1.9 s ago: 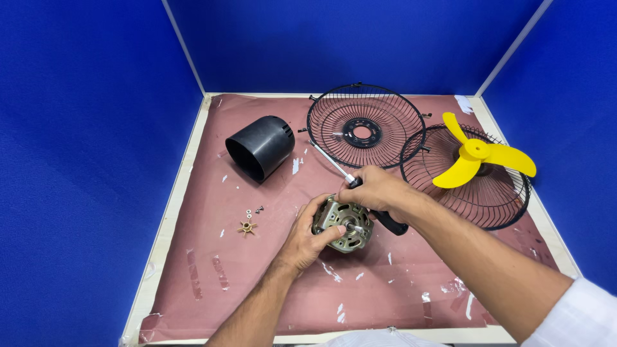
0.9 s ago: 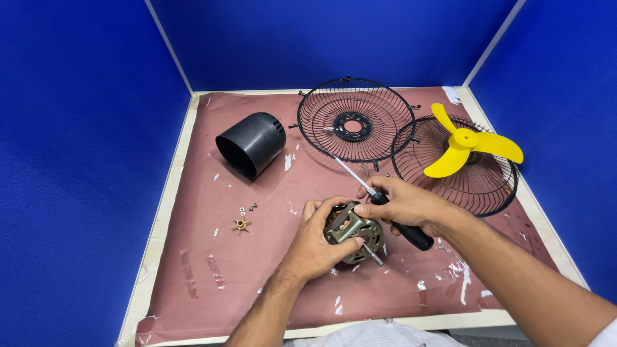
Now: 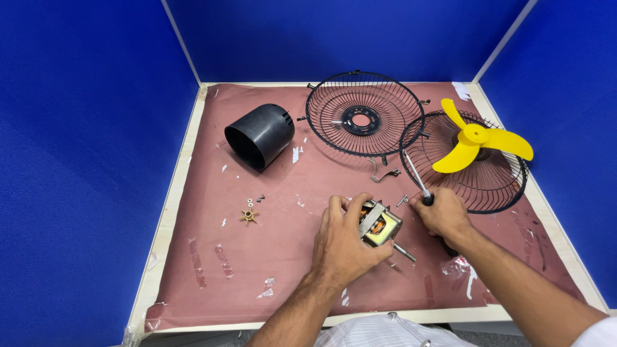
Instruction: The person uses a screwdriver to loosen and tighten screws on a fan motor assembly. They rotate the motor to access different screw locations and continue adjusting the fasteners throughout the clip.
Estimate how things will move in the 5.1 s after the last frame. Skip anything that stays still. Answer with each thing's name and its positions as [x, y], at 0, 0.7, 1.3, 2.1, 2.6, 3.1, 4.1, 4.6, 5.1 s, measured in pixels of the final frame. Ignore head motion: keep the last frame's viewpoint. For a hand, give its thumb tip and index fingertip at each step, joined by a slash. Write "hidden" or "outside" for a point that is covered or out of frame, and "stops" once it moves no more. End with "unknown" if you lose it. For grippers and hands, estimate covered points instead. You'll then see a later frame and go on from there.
metal fan motor: [377, 226] [381, 223] [385, 223] [389, 229] [392, 229] [390, 229] [390, 227] [389, 225] [389, 222]
black-handled screwdriver: [429, 202] [395, 179] [395, 180] [432, 225] [432, 222] [428, 221] [426, 218] [428, 215] [421, 206]
left hand: [387, 247]/[368, 197] [393, 250]/[367, 192] [396, 253]/[378, 197] [397, 256]/[386, 207] [402, 254]/[389, 204] [399, 252]/[388, 204] [398, 249]/[384, 201] [399, 247]/[382, 199] [404, 244]/[382, 199]
right hand: [411, 201]/[416, 207] [375, 198]/[379, 190] [381, 203]/[386, 187] [406, 226]/[408, 229] [404, 220]/[406, 227] [402, 218]/[405, 226] [400, 215]/[401, 222] [400, 213]/[403, 219] [399, 209]/[405, 215]

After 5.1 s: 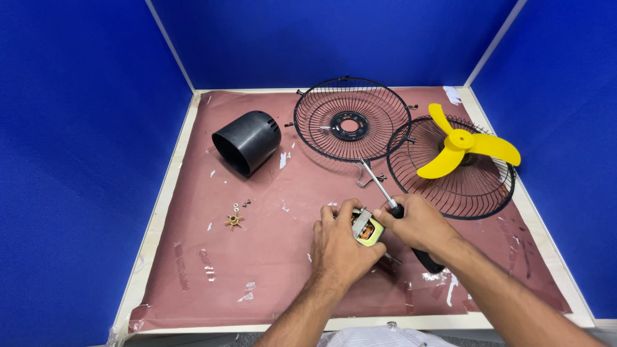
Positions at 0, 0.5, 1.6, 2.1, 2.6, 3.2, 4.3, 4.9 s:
metal fan motor: [364, 229] [364, 229] [359, 237] [359, 238] [359, 238] [359, 237] [364, 240] [366, 242]
black-handled screwdriver: [398, 213] [404, 218] [406, 223] [404, 220] [404, 222] [406, 223] [405, 225] [402, 229]
left hand: [378, 251]/[358, 206] [377, 249]/[357, 205] [362, 213]/[366, 209] [362, 213]/[356, 208] [352, 208]/[348, 215] [362, 212]/[353, 197] [386, 223]/[365, 211] [371, 220]/[364, 211]
right hand: [376, 216]/[383, 222] [379, 218]/[383, 221] [383, 225]/[381, 229] [384, 225]/[382, 229] [382, 224]/[380, 229] [385, 224]/[383, 227] [382, 223]/[382, 232] [380, 221]/[377, 231]

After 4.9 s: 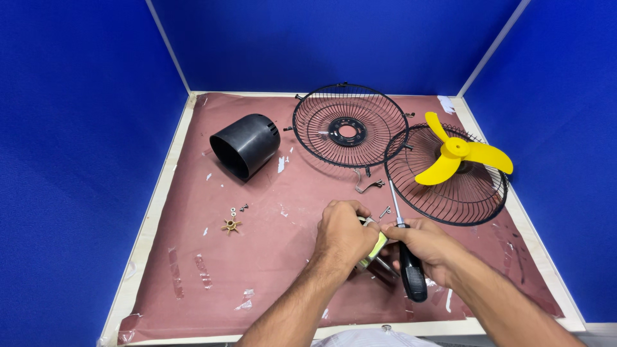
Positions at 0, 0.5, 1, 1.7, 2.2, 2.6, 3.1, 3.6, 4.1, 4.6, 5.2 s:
black-handled screwdriver: [403, 235] [403, 227] [404, 232] [406, 227] [406, 228] [404, 230] [444, 252] [452, 271] [448, 272] stops
right hand: [382, 226]/[378, 237] [380, 222]/[389, 234] [380, 225]/[381, 235] [382, 226]/[386, 236] [382, 223]/[383, 235] [381, 221]/[384, 237] [432, 262]/[433, 239] [443, 284]/[451, 265] [442, 288]/[449, 272] [439, 276]/[434, 269] [436, 271]/[446, 284]

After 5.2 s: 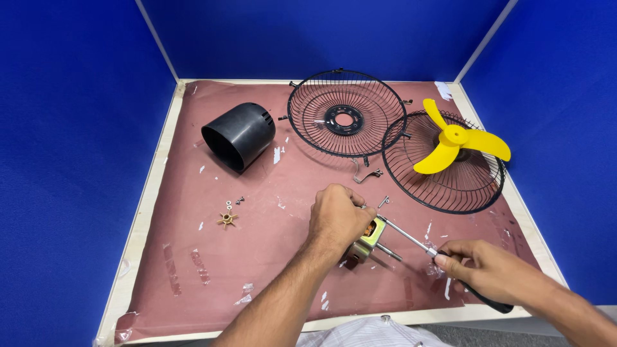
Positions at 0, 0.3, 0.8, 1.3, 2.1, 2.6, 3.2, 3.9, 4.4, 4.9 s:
black-handled screwdriver: [443, 257] [443, 252] [440, 242] [440, 246] [441, 254] [439, 252] [437, 248] [435, 206] [436, 219] [432, 216]
left hand: [372, 213]/[361, 207] [369, 212]/[357, 206] [361, 203]/[356, 204] [352, 207]/[351, 201] [360, 214]/[358, 208] [353, 207]/[354, 205] [349, 210]/[351, 208] [349, 212]/[348, 209] stops
right hand: [433, 259]/[442, 271] [434, 255]/[444, 251] [439, 238]/[449, 261] [436, 260]/[448, 257] [437, 263]/[436, 253] [434, 268]/[448, 257] [434, 259]/[447, 247] [441, 206]/[443, 201] [450, 232]/[451, 217] [473, 231]/[467, 211]

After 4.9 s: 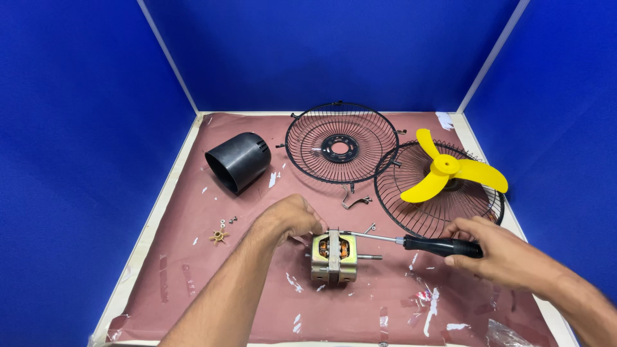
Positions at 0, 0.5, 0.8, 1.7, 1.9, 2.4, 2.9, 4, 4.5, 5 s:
right hand: [449, 261]/[447, 241] [449, 238]/[452, 227] [457, 228]/[458, 254] [456, 254]/[462, 242] [462, 251]/[464, 238] [456, 248]/[458, 239] [468, 265]/[466, 246] [455, 247]/[462, 232] [463, 254]/[463, 234] [459, 248]/[458, 235]

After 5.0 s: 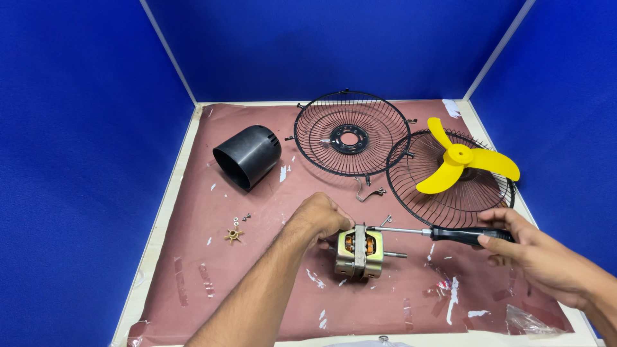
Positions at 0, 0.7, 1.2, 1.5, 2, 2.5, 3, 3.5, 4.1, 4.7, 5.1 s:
right hand: [488, 238]/[484, 225] [489, 242]/[492, 242] [470, 249]/[481, 228] [473, 223]/[485, 244] [475, 226]/[486, 240] [483, 224]/[490, 238] [479, 229]/[484, 241] [475, 247]/[483, 249] [475, 236]/[480, 252] [474, 235]/[479, 249] [476, 255]/[481, 247]

